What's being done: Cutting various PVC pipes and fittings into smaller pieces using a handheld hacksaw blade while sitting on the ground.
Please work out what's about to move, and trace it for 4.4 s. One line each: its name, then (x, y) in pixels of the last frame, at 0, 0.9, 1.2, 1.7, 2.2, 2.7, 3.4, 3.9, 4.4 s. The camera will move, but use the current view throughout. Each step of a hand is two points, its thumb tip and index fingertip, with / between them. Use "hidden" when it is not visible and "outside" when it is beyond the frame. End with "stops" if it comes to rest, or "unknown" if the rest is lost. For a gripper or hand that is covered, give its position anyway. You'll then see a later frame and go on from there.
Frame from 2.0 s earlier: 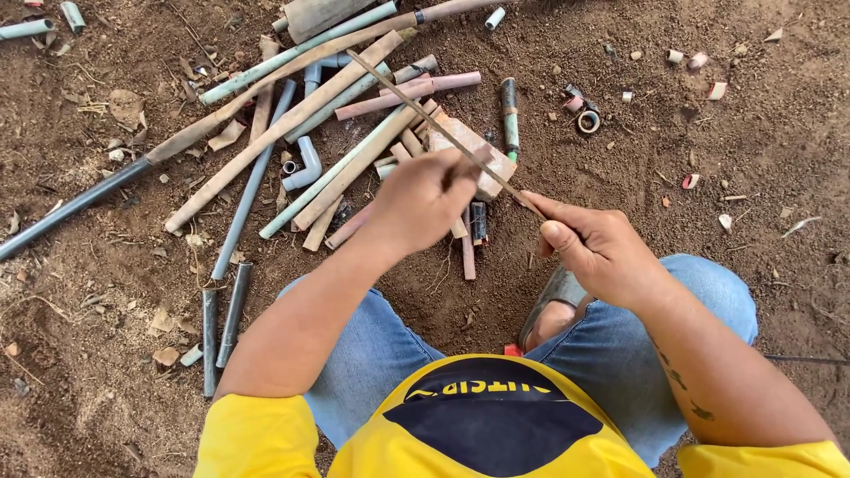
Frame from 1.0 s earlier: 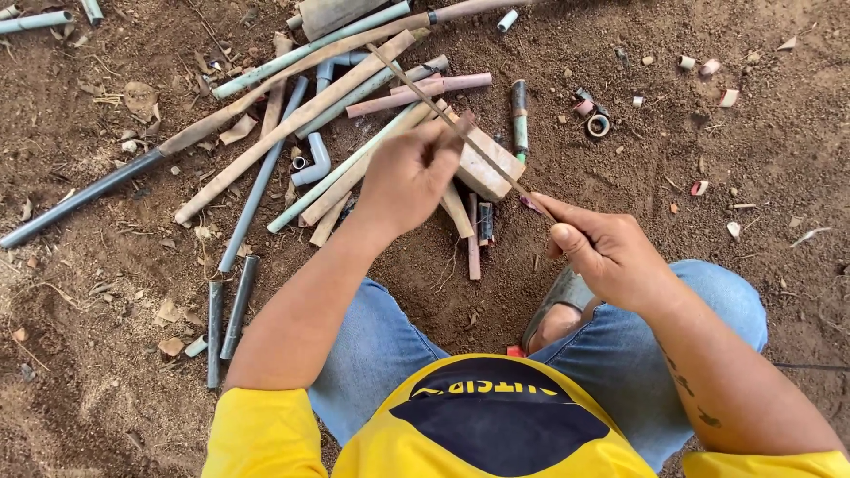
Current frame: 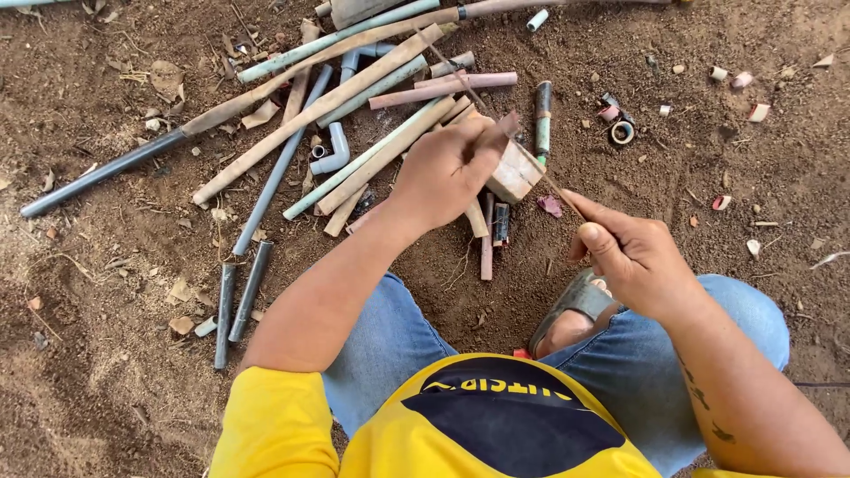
hacksaw blade with black taped handle: (515, 142) (776, 155) (830, 204) (826, 262) (680, 194) (517, 205) (530, 194) (519, 198) (515, 191)
dull mauve PVC pipe piece: (495, 133) (473, 215) (488, 225) (413, 221) (319, 223) (445, 125) (499, 163) (494, 163) (499, 175)
left hand: (501, 136)/(498, 162) (588, 133)/(582, 148) (568, 119)/(569, 134) (473, 107)/(493, 125) (308, 91)/(311, 137) (426, 147)/(434, 145) (497, 167)/(488, 167) (485, 172)/(476, 182) (501, 177)/(483, 201)
right hand: (586, 228)/(566, 199) (765, 218)/(734, 179) (839, 220)/(792, 171) outside/(799, 231) (657, 230)/(647, 201) (514, 259)/(505, 235) (554, 277)/(556, 233) (555, 277)/(547, 232) (545, 259)/(544, 216)

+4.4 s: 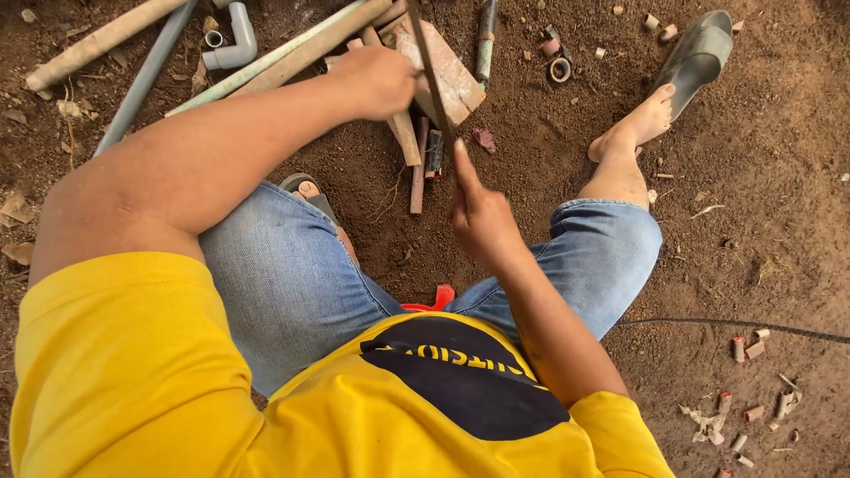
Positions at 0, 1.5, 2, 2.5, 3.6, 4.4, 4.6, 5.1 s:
hacksaw blade with black taped handle: (436, 96) (449, 62) (459, 52) (427, 80) (432, 75) (424, 73) (446, 47) (438, 66)
dull mauve PVC pipe piece: (417, 74) hidden (445, 64) hidden hidden hidden (427, 48) (241, 12)
left hand: (419, 78)/(393, 106) (432, 68)/(404, 90) (438, 61)/(429, 76) (404, 45)/(392, 64) (404, 28)/(387, 45) (396, 27)/(395, 31) (416, 44)/(402, 58) (392, 3)/(377, 11)
right hand: (459, 187)/(465, 135) (464, 162)/(472, 103) (467, 153)/(476, 94) (451, 183)/(452, 123) (448, 175)/(454, 114) (443, 176)/(450, 115) (454, 162)/(461, 96) (446, 172)/(463, 107)

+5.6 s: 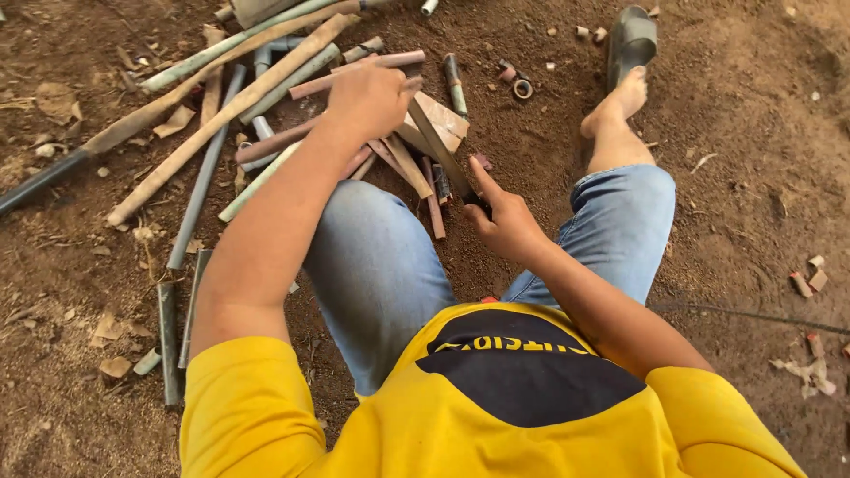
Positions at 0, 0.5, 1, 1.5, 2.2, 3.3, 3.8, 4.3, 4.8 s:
hacksaw blade with black taped handle: (440, 149) (437, 135) (459, 110) (446, 126) (445, 119) (422, 115) (402, 95) (419, 85) (414, 104)
dull mauve PVC pipe piece: (286, 138) (283, 169) (405, 91) (271, 156) (398, 74) (388, 97) (378, 78) (391, 92) (380, 91)
left hand: (416, 83)/(390, 96) (411, 88)/(395, 101) (400, 84)/(406, 107) (399, 70)/(407, 97) (385, 67)/(404, 86) (383, 87)/(386, 120) (379, 90)/(390, 97) (398, 96)/(386, 107) (391, 101)/(375, 114)
right hand: (472, 214)/(473, 158) (471, 215)/(478, 153) (479, 205)/(486, 152) (477, 199)/(465, 154) (475, 201)/(465, 158) (466, 182)/(450, 138) (455, 176)/(438, 127) (464, 163)/(447, 120) (461, 184)/(440, 134)

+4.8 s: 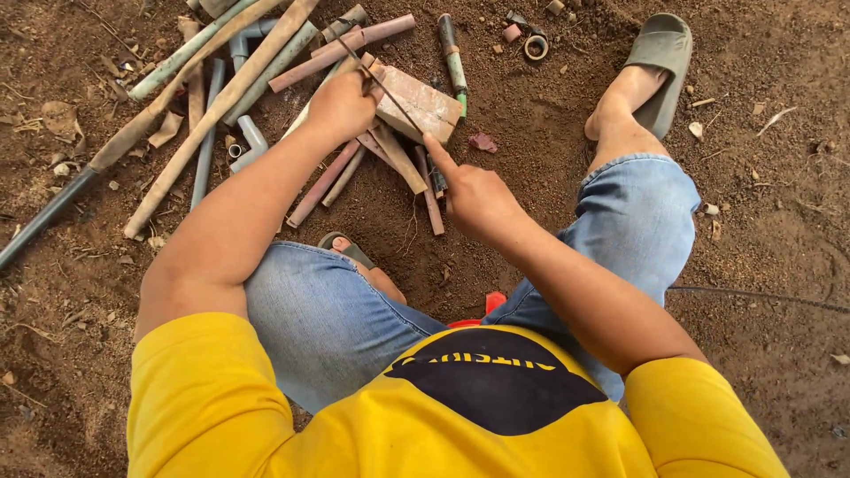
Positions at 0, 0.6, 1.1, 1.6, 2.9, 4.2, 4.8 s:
hacksaw blade with black taped handle: (394, 104) (409, 92) (402, 97) (399, 94) (391, 83) (394, 89) (436, 113)
dull mauve PVC pipe piece: (368, 85) (405, 109) (378, 84) (376, 85) (370, 74) (372, 78) (406, 69)
left hand: (381, 93)/(367, 110) (401, 116)/(390, 131) (389, 95)/(371, 119) (385, 84)/(369, 115) (369, 69)/(351, 90) (358, 65)/(367, 97) (389, 90)/(388, 105)
right hand: (457, 186)/(430, 132) (455, 176)/(436, 120) (452, 183)/(433, 124) (454, 190)/(437, 130) (455, 182)/(437, 125) (451, 172)/(443, 143) (467, 163)/(457, 133)

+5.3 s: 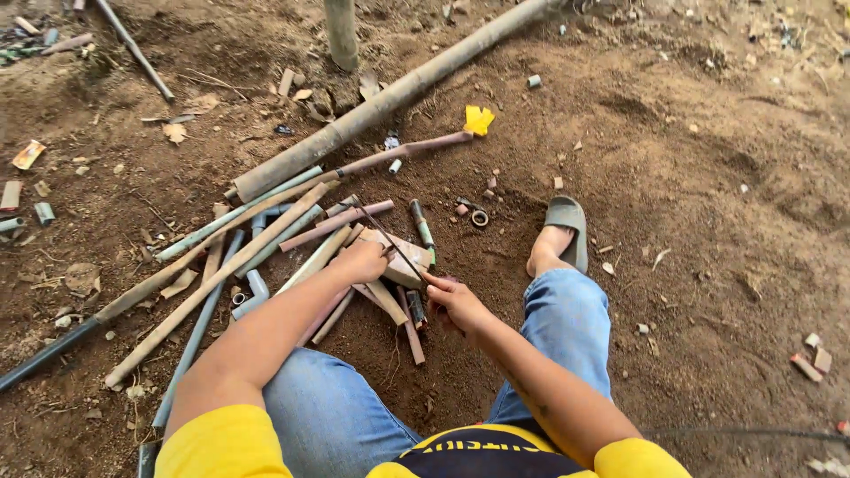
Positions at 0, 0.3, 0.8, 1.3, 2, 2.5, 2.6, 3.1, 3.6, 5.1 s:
right hand: (431, 289)/(424, 273) (429, 291)/(423, 276) (430, 295)/(425, 279) (433, 296)/(426, 280) (433, 291)/(426, 274) (433, 290)/(427, 274) (433, 292)/(426, 277) (429, 291)/(423, 275) (431, 289)/(425, 276) (430, 272)/(424, 261)

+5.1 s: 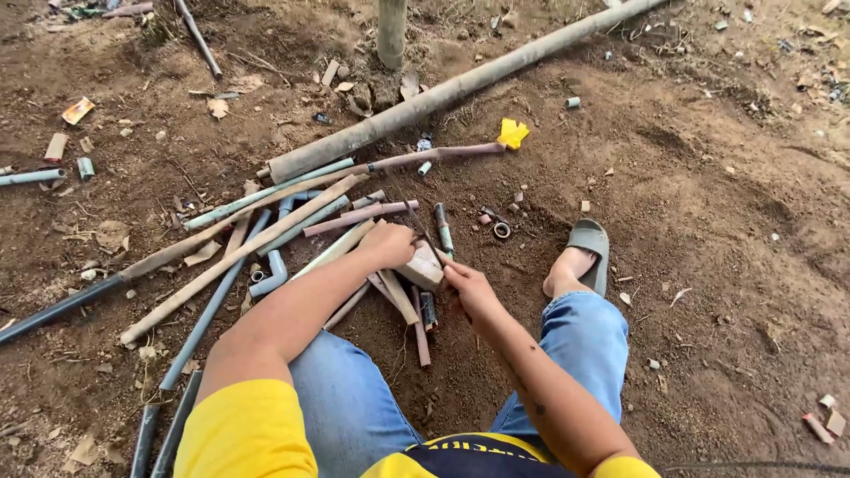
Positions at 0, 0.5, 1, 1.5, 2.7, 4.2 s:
hacksaw blade with black taped handle: (430, 244) (423, 251) (419, 244) (424, 241) (425, 233) (426, 261)
dull mauve PVC pipe piece: (416, 239) (396, 231) (399, 229) (403, 222) (401, 223) (393, 235)
left hand: (409, 247)/(401, 251) (398, 238)/(388, 250) (399, 236)/(388, 246) (406, 229)/(404, 236) (407, 225)/(393, 228) (389, 244)/(384, 244)
right hand: (447, 271)/(442, 260) (446, 280)/(442, 270) (443, 281)/(440, 271) (450, 281)/(445, 263) (450, 267)/(445, 253) (452, 301)/(447, 288)

